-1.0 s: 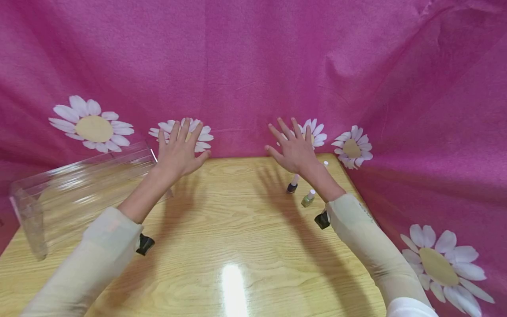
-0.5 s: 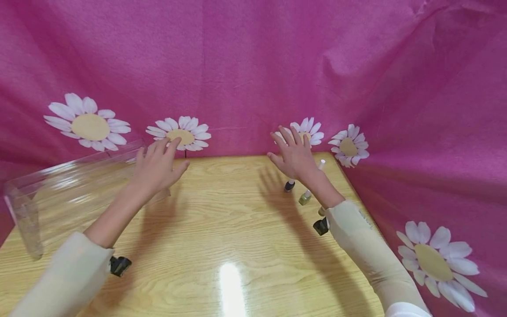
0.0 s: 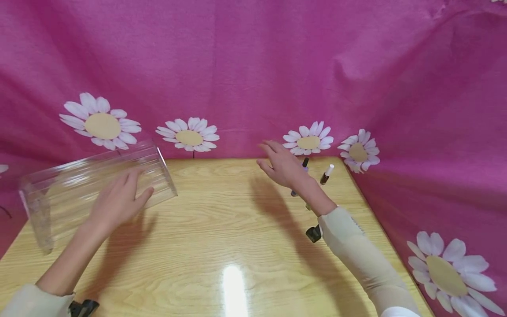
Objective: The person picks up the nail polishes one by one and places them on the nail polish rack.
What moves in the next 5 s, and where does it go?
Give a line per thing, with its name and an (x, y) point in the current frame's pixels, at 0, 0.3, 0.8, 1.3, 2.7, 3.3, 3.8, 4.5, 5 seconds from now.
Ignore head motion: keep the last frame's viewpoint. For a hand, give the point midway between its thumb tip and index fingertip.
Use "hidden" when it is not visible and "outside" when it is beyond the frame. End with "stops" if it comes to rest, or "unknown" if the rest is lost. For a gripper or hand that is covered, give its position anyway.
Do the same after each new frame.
left hand: (157, 177) (142, 188) (119, 208) (90, 222) (54, 238) (53, 235) stops
right hand: (261, 154) (252, 157) (237, 164) (224, 171) (186, 182) (182, 183) (181, 185) (183, 186) (181, 181)

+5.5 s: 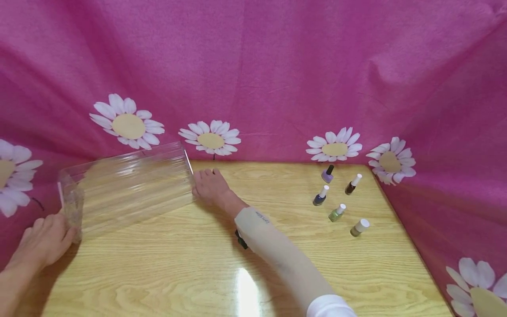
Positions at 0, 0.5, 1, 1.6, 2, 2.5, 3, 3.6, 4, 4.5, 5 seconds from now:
clear acrylic nail polish rack: (128, 189) (135, 188) (147, 186) (163, 182) (178, 179) (196, 176) (210, 173) (225, 174) (232, 177) (236, 179) (236, 179)
left hand: (82, 225) (88, 225) (101, 220) (116, 214) (129, 208) (148, 201) (163, 196) (180, 195) (188, 195) (192, 195) (193, 197)
right hand: (203, 182) (209, 181) (220, 180) (236, 183) (248, 184) (263, 185) (274, 187) (287, 190) (294, 194) stops

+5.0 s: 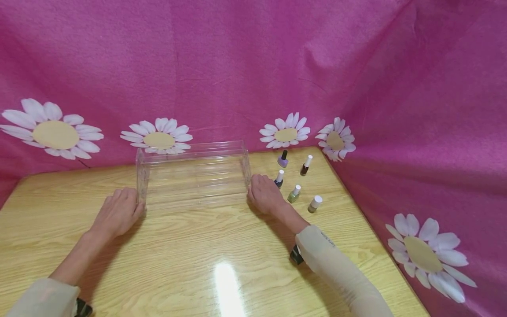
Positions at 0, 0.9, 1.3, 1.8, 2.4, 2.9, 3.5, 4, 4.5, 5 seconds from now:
green nail polish with wide white cap: (314, 204) (314, 204) (314, 204) (314, 204) (314, 204) (314, 205) (316, 205) (320, 199) (320, 181) (291, 165)
right hand: (256, 186) (265, 181) (279, 170) (310, 171) (315, 189) (312, 200) (312, 201) (318, 194) (316, 178) (290, 163)

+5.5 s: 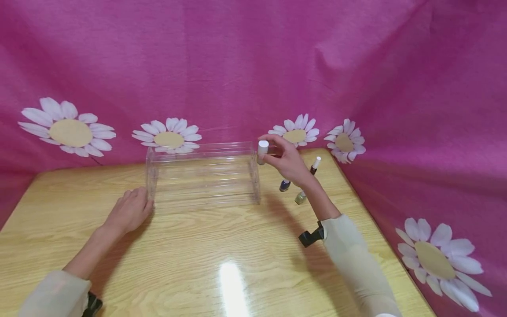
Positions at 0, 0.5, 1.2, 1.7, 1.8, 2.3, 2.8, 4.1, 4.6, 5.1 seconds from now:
green nail polish with wide white cap: (262, 151) (223, 147) (181, 139) (175, 141) (175, 140) (170, 144) (168, 148) (173, 148) stops
right hand: (262, 149) (225, 144) (185, 138) (177, 137) (177, 137) (174, 140) (172, 146) (200, 140) (216, 133) (254, 134)

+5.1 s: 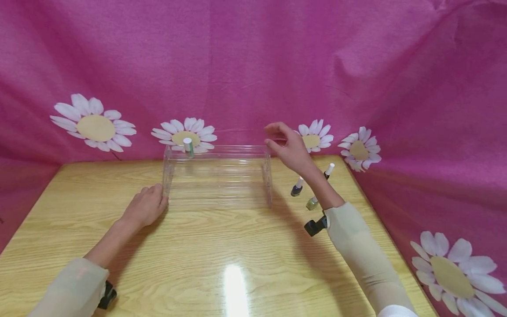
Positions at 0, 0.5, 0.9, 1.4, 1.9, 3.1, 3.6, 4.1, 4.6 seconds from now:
light green nail polish with narrow white cap: (313, 203) (313, 203) (313, 203) (313, 203) (313, 203) (315, 201) (318, 192) (305, 177) (279, 165)
right hand: (268, 137) (303, 143) (313, 161) (313, 176) (313, 184) (314, 199) (317, 188) (307, 174) (280, 163)

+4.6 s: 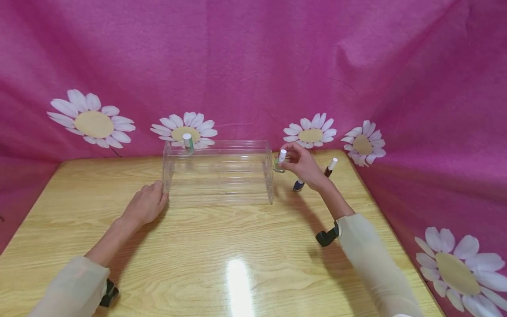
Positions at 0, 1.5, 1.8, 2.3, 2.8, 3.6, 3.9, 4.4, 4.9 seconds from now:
light green nail polish with narrow white cap: (280, 161) (224, 141) (220, 140) (217, 143) stops
right hand: (282, 159) (227, 140) (223, 139) (220, 142) (221, 144) (234, 140) (248, 137) (276, 140) (301, 152)

